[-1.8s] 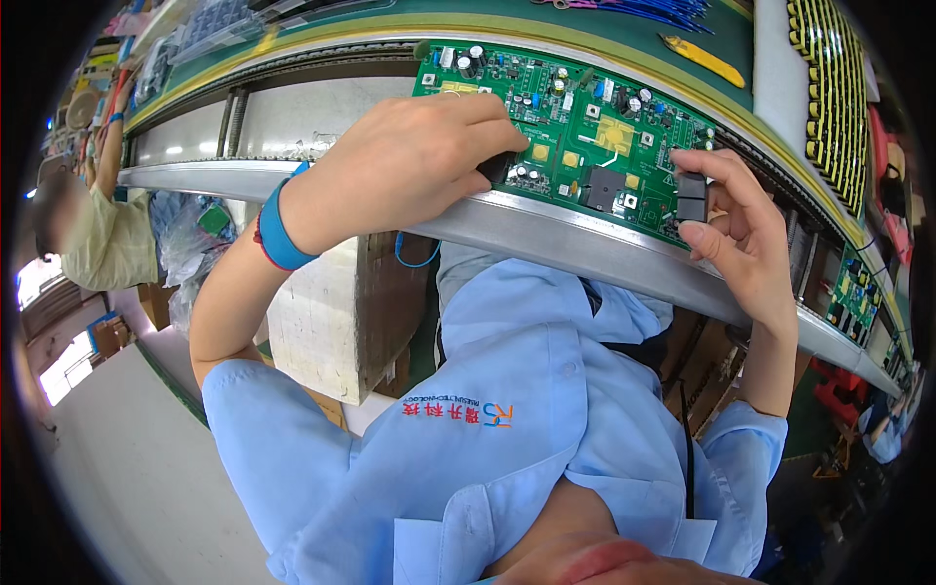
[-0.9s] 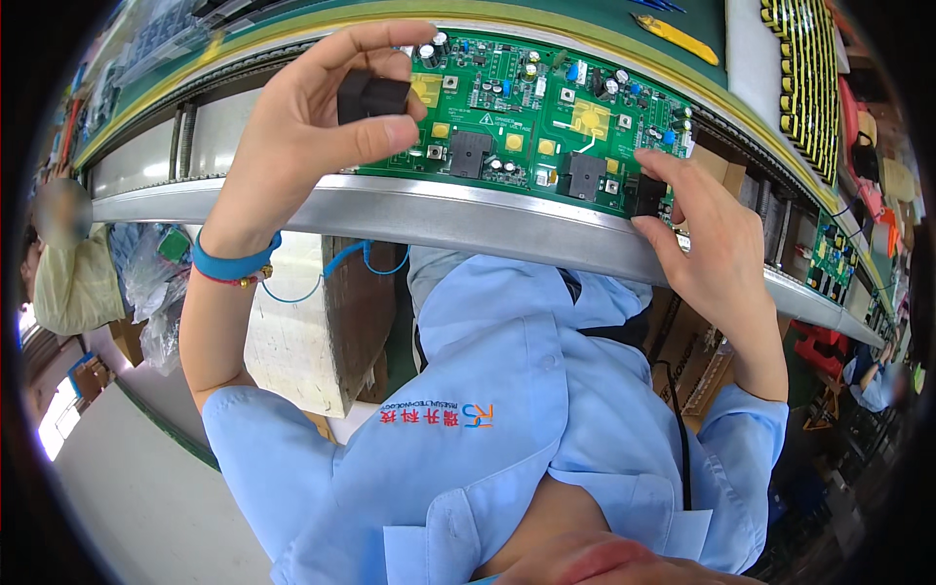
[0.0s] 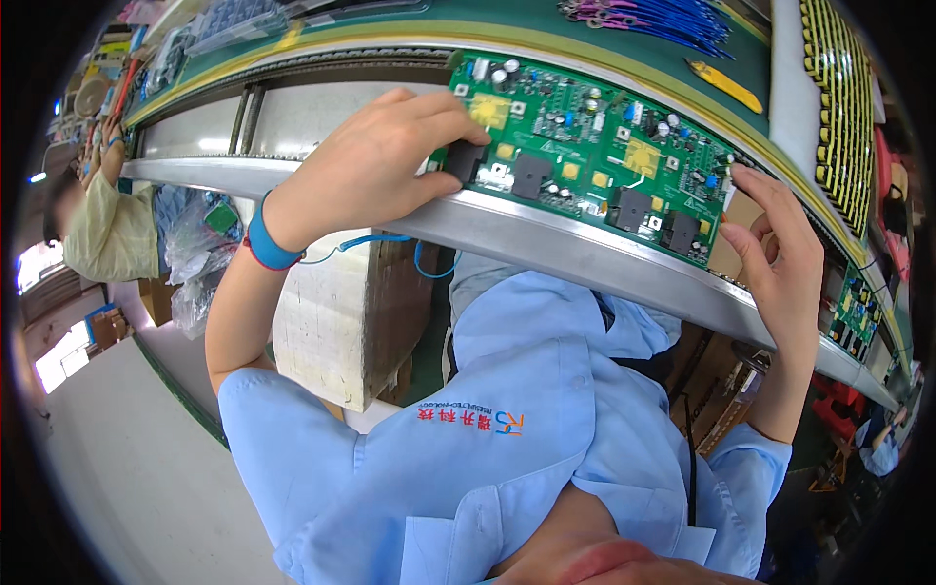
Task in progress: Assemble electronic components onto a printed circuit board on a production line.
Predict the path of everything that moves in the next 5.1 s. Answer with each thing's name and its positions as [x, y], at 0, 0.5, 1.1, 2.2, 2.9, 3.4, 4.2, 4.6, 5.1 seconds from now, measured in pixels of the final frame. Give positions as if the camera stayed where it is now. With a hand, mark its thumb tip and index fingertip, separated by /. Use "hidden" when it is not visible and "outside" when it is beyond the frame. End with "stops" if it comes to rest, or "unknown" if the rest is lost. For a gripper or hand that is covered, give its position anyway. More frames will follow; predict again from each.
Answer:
black relay block: [462, 161] [542, 185] [558, 187] stops
yellow and black transformer: hidden hidden hidden [775, 208] [802, 174] [807, 176] [808, 160] [795, 143] [717, 135]
blue wire with ring terminal: hidden hidden hidden hidden [694, 95] [684, 80] [719, 63] stops
blue wire with ring terminal: hidden hidden hidden hidden [687, 44] [678, 53] [535, 29] hidden hidden
left hand: [445, 181]/[480, 139] [512, 211]/[554, 167] outside outside [704, 116]/[704, 113] [677, 135]/[696, 129] [569, 53]/[561, 47] [558, 68]/[550, 63] [557, 68]/[552, 63]
right hand: [729, 230]/[738, 174] [818, 101]/[827, 75] [795, 65]/[804, 45] [759, 210]/[768, 182] [794, 181]/[794, 155] [805, 184]/[803, 159] [808, 165]/[802, 147] [795, 159]/[786, 126] [732, 154]/[713, 112]

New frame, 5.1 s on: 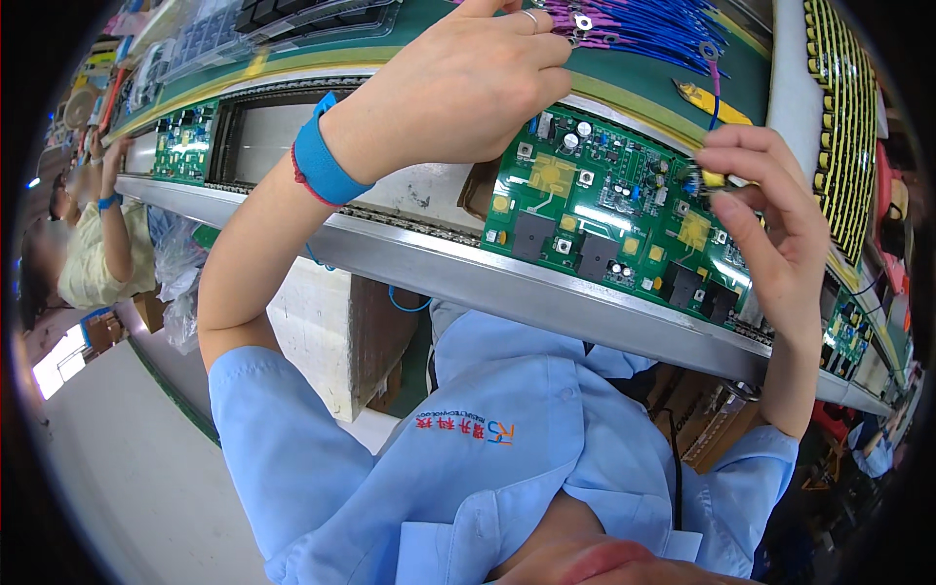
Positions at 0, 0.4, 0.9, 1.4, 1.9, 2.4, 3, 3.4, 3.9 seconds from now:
green circuit board panel: [635, 219] [635, 219] [635, 219] [635, 219] [635, 219] [645, 210] [801, 294] [778, 257] [822, 310]
green circuit board panel: [183, 143] [183, 143] [183, 143] [183, 143] [183, 143] [183, 143] [179, 149] [203, 129] [226, 119]
yellow and black transformer: [709, 178] [651, 161] [645, 158] [645, 164] [641, 164] [642, 159] hidden hidden hidden
blue wire with ring terminal: hidden hidden [523, 82] [517, 78] [515, 80] [512, 42] hidden hidden hidden
left hand: [534, 99]/[528, 94] [537, 103]/[533, 96] [544, 45]/[541, 37] [519, 44]/[517, 34] [520, 59]/[518, 51] outside [171, 147]/[158, 141] [175, 150]/[156, 170] [186, 169]/[176, 159]
right hand: [724, 199]/[707, 153] [666, 181]/[650, 133] [657, 178]/[633, 120] [659, 182]/[637, 121] [658, 181]/[634, 124] [493, 247]/[486, 226] [695, 246]/[697, 228] [714, 250]/[720, 231] [762, 274]/[769, 272]

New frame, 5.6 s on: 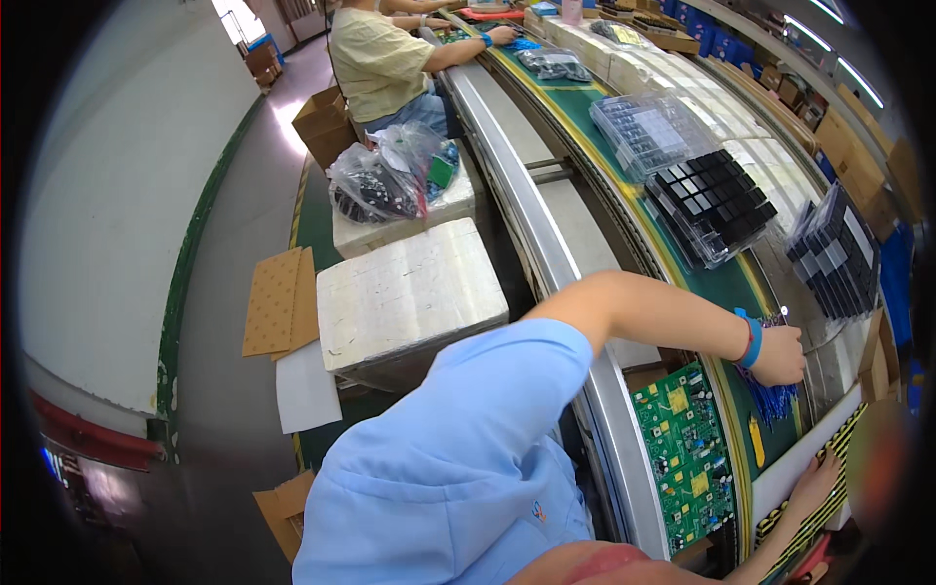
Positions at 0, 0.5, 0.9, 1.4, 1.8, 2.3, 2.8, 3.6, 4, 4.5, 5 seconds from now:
yellow and black transformer: hidden hidden hidden hidden hidden hidden [795, 506] [744, 510] [737, 507] [731, 509] [723, 508]
yellow and black transformer: hidden hidden hidden hidden hidden hidden [779, 528] [753, 532] [748, 532] [743, 534] hidden
blue wire with ring terminal: hidden hidden hidden hidden hidden hidden [750, 440] [735, 429] stops
blue wire with ring terminal: hidden hidden hidden hidden hidden hidden [761, 435] hidden hidden hidden [718, 457]
left hand: [777, 381]/[781, 373] [773, 370]/[776, 367] [776, 384]/[783, 373] [811, 359]/[809, 360] [786, 362]/[783, 358] [808, 263]/[809, 267] [756, 440]/[758, 439] [718, 440]/[728, 449] [719, 443]/[730, 450] [720, 444]/[729, 448] [719, 449]/[742, 464]
right hand: [817, 463]/[832, 450] [816, 462]/[830, 450] [812, 474]/[827, 461] [812, 470]/[830, 457] [812, 467]/[827, 456] [820, 474]/[837, 464] [801, 517]/[799, 498] [739, 521]/[752, 505] [727, 519]/[745, 503] [722, 522]/[740, 506] [716, 522]/[736, 507]

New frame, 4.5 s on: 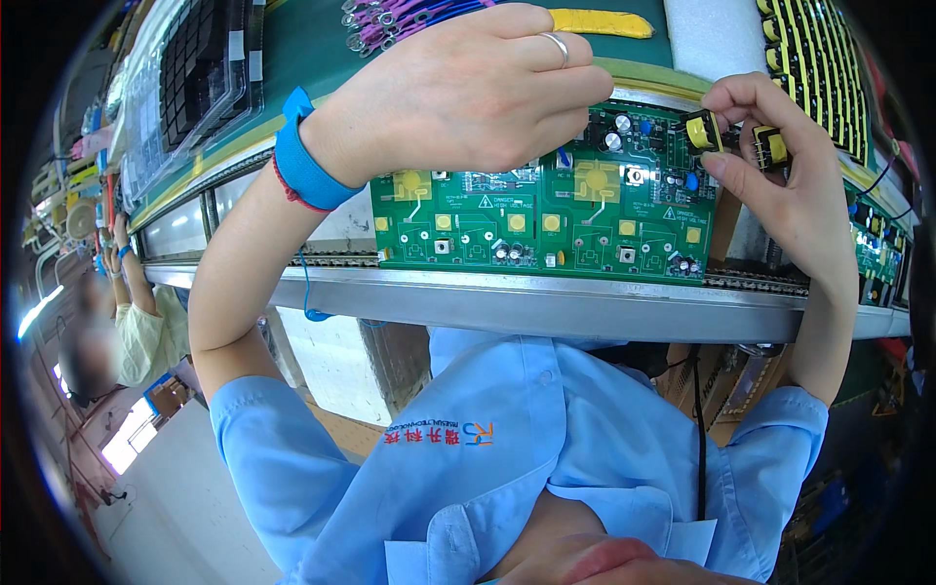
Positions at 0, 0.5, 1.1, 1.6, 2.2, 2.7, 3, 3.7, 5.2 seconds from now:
yellow and black transformer: [703, 132] [691, 143] [684, 147] hidden hidden hidden hidden hidden [684, 146]
yellow and black transformer: [771, 146] hidden hidden [696, 151] [602, 153] [515, 135] [494, 131] [487, 133] [482, 132]
blue wire with ring terminal: [526, 73] [525, 68] [510, 63] stops
blue wire with ring terminal: hidden [556, 139] [396, 27] [325, 96] [319, 98] [312, 101] [308, 103] hidden [306, 95]
left hand: [530, 123]/[551, 104] [542, 128]/[608, 87] [357, 22]/[335, 32] [361, 113]/[354, 109] [365, 116]/[358, 116] [369, 100]/[366, 94] [300, 128]/[283, 85] [286, 118]/[255, 93] [207, 73]/[191, 29]
right hand: [715, 164]/[709, 112] [710, 166]/[707, 122] [713, 170]/[701, 128] [700, 190]/[669, 133] [616, 186]/[576, 134] [560, 159]/[498, 113] [530, 148]/[470, 102] [516, 142]/[464, 93] [268, 102]/[290, 46]

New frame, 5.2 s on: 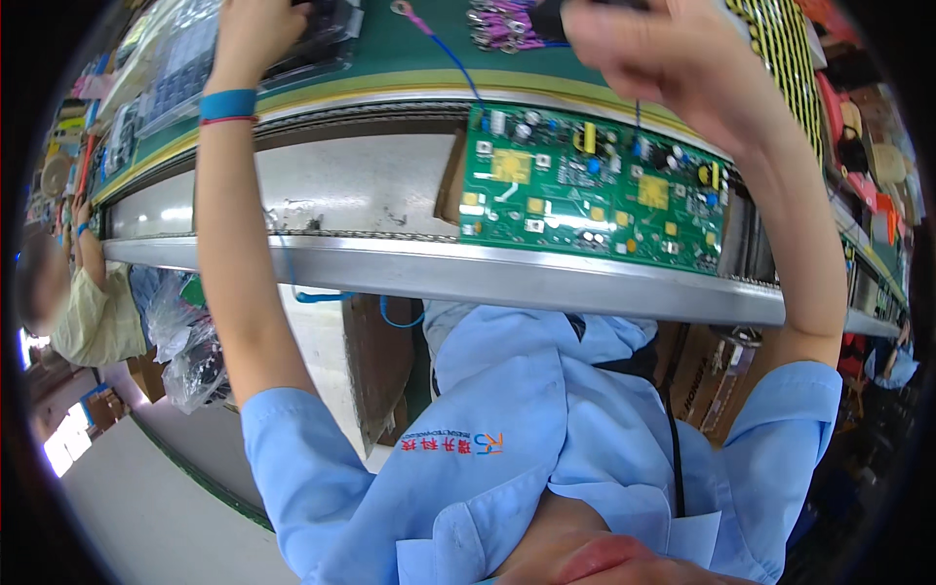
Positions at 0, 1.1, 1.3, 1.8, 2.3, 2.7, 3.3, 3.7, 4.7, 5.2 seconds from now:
green circuit board panel: [600, 187] [600, 187] [600, 187] [600, 187] [600, 187] [600, 187] [600, 187] [600, 187] [647, 194] [748, 231]
black relay block: [553, 18] [656, 242] stops
black relay block: [622, 7] [678, 258] [723, 241] [714, 247] [713, 261] [710, 255] [701, 251] stops
black relay block: hidden [349, 7] [515, 160] [549, 228] [535, 227] [544, 232] [556, 225] stops
black relay block: hidden [321, 37] [478, 168] hidden hidden hidden [514, 174] [507, 206] [535, 219] hidden
left hand: [300, 8]/outside [347, 9]/outside [521, 190]/[549, 122] [549, 250]/[583, 207] [546, 255]/[574, 205] [546, 258]/[588, 207] [549, 211]/[539, 128] [493, 232]/[527, 167] [523, 180]/[501, 176] [656, 204]/[630, 195]
right hand: [524, 30]/[512, 5] [661, 264]/[651, 197] [686, 264]/[688, 214] [692, 280]/[698, 222] [705, 290]/[708, 238] [699, 282]/[705, 233] [694, 274]/[697, 222] [719, 247]/[730, 196] [674, 225]/[665, 207] [629, 246]/[631, 232]

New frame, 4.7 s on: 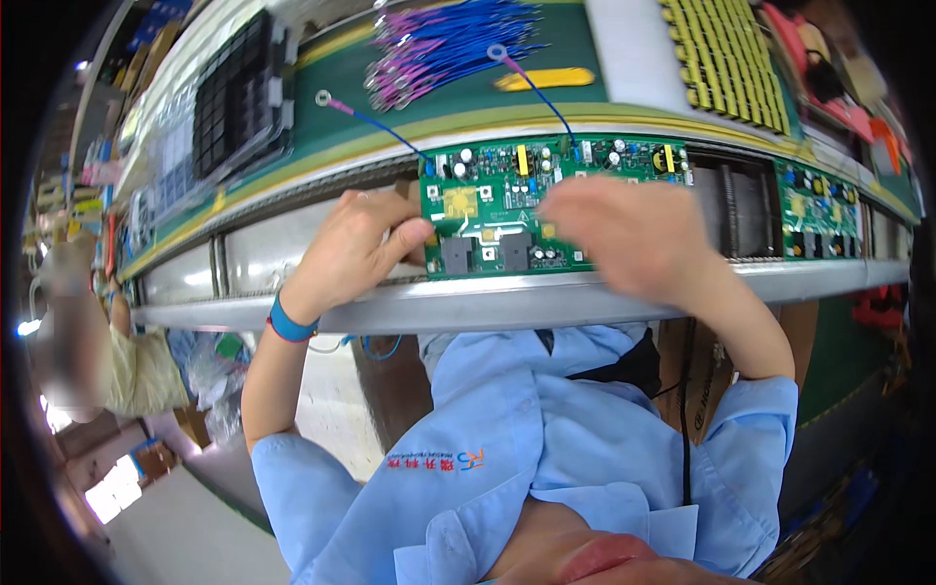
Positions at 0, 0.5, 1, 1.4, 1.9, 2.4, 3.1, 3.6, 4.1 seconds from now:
green circuit board panel: [559, 202] [699, 207] [780, 208] [828, 219] [869, 230] [865, 235] hidden hidden hidden
left hand: [430, 224]/[423, 222] [576, 209]/[554, 206] [522, 225]/[522, 219] [529, 242]/[531, 229] [543, 250]/[547, 233] [542, 243]/[545, 224] [563, 238]/[571, 233] [573, 242]/[581, 234] [574, 246]/[580, 236]
right hand: [575, 229]/[554, 214] [565, 257]/[564, 242] [682, 231]/[682, 229] [776, 213]/[776, 208] [824, 206]/[827, 203] outside outside stops

